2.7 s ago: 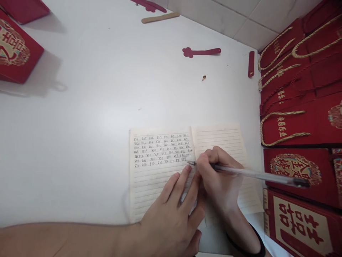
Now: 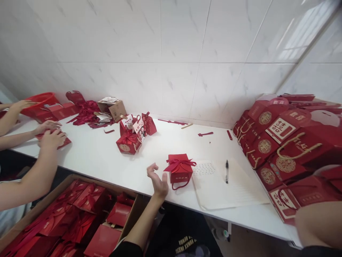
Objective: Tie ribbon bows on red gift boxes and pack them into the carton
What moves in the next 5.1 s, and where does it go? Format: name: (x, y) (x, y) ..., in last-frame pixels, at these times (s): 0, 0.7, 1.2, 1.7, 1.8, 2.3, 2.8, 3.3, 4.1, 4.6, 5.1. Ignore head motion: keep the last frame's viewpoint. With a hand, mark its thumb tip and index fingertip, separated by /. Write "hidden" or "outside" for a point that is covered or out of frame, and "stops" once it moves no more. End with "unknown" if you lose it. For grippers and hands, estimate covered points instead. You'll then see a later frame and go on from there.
red gift box with red cord handle: (180, 170) (182, 169) (181, 170) (182, 172) (183, 172) (183, 172) (184, 173) (185, 171) stops
left hand: (162, 171)/(155, 163) (181, 163)/(181, 164) (180, 163)/(181, 166) (183, 166)/(182, 168) (183, 164)/(182, 168) (183, 165)/(182, 168) (184, 166)/(182, 170) (181, 161)/(185, 164) (184, 168)/(184, 171) stops

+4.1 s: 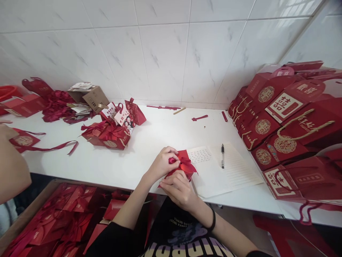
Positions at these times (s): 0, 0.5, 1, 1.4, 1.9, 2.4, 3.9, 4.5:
left hand: (178, 161)/(178, 164) (179, 161)/(179, 163) (180, 161)/(180, 164) (173, 157)/(173, 155) (173, 160)/(172, 162) (173, 161)/(171, 165) (176, 164)/(177, 159) (183, 162)/(184, 160)
right hand: (165, 184)/(158, 185) (194, 164)/(196, 172) (194, 173)/(200, 184) (195, 156)/(194, 162) (191, 157)/(193, 162) (187, 154)/(190, 156) (195, 156)/(193, 154) (191, 156)/(190, 155)

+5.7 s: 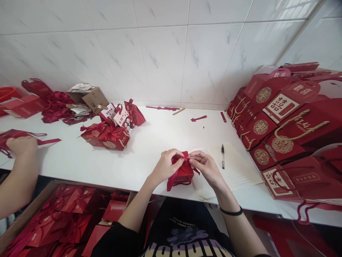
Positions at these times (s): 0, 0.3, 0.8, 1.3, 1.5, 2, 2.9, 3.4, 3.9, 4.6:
left hand: (182, 158)/(184, 159) (182, 156)/(185, 158) (183, 156)/(185, 157) (181, 154)/(182, 156) (181, 154)/(182, 156) (181, 164)/(182, 157) (180, 165)/(180, 166) (182, 166)/(182, 167) stops
right hand: (189, 159)/(189, 156) (187, 161)/(187, 158) (185, 161)/(184, 159) (186, 160)/(188, 164) (185, 161)/(188, 164) (189, 159)/(187, 156) (195, 172)/(199, 177) (178, 184)/(175, 186) (178, 181)/(175, 186) (196, 167)/(199, 172)

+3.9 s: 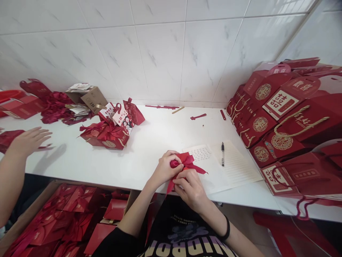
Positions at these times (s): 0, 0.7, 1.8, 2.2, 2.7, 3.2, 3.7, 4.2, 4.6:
red gift box with red cord handle: (183, 167) (183, 171) (182, 172) (182, 172) (182, 170) (182, 171) (183, 174) (184, 180) (185, 184)
left hand: (182, 165)/(182, 165) (182, 164)/(181, 166) (174, 157)/(172, 157) (173, 159)/(171, 166) (172, 159)/(170, 167) (173, 159)/(171, 167) (173, 158)/(171, 166) (170, 167)/(169, 174) (177, 195)/(171, 183)
right hand: (177, 180)/(175, 184) (195, 165)/(198, 170) (196, 157)/(195, 158) (187, 158)/(194, 165) (191, 158)/(197, 169) (190, 160)/(199, 170) (198, 170)/(201, 178) (195, 189)/(195, 191) (191, 189)/(192, 190)

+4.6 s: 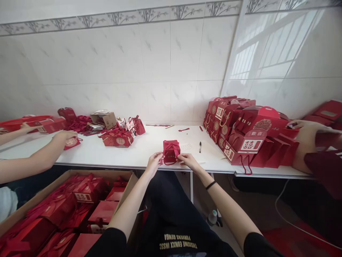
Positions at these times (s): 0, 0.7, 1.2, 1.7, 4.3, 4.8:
red gift box with red cord handle: (171, 152) (171, 152) (172, 155) (173, 152) (67, 203) (81, 209)
left hand: (165, 153)/(163, 154) (153, 140)/(152, 142) (155, 148)/(153, 153) (168, 159)/(179, 146) (74, 190)/(71, 185) (86, 207)/(87, 202)
right hand: (175, 155)/(176, 159) (184, 139)/(185, 144) (186, 147)/(188, 154) (179, 153)/(181, 164) unknown

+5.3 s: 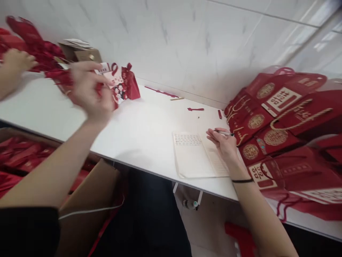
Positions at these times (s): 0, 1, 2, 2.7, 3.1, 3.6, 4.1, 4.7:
red gift box with gold cord handle: (80, 96) (80, 96) (80, 96) (80, 96) (80, 96) (85, 99) (115, 117) (146, 144)
clear pen with black grip: (223, 133) (223, 141) (223, 141) (221, 142) (233, 141) (227, 143) (221, 145) (199, 148)
left hand: (107, 86)/(113, 88) (185, 149)/(190, 136) (185, 149)/(190, 136) (186, 148)/(191, 134) (178, 125)/(182, 119) (99, 103)/(69, 90) (112, 131)/(96, 106) (134, 118)/(138, 122)
right hand: (213, 131)/(216, 130) (205, 136)/(211, 144) (206, 138)/(212, 144) (206, 138)/(213, 143) (222, 127)/(220, 134) unknown

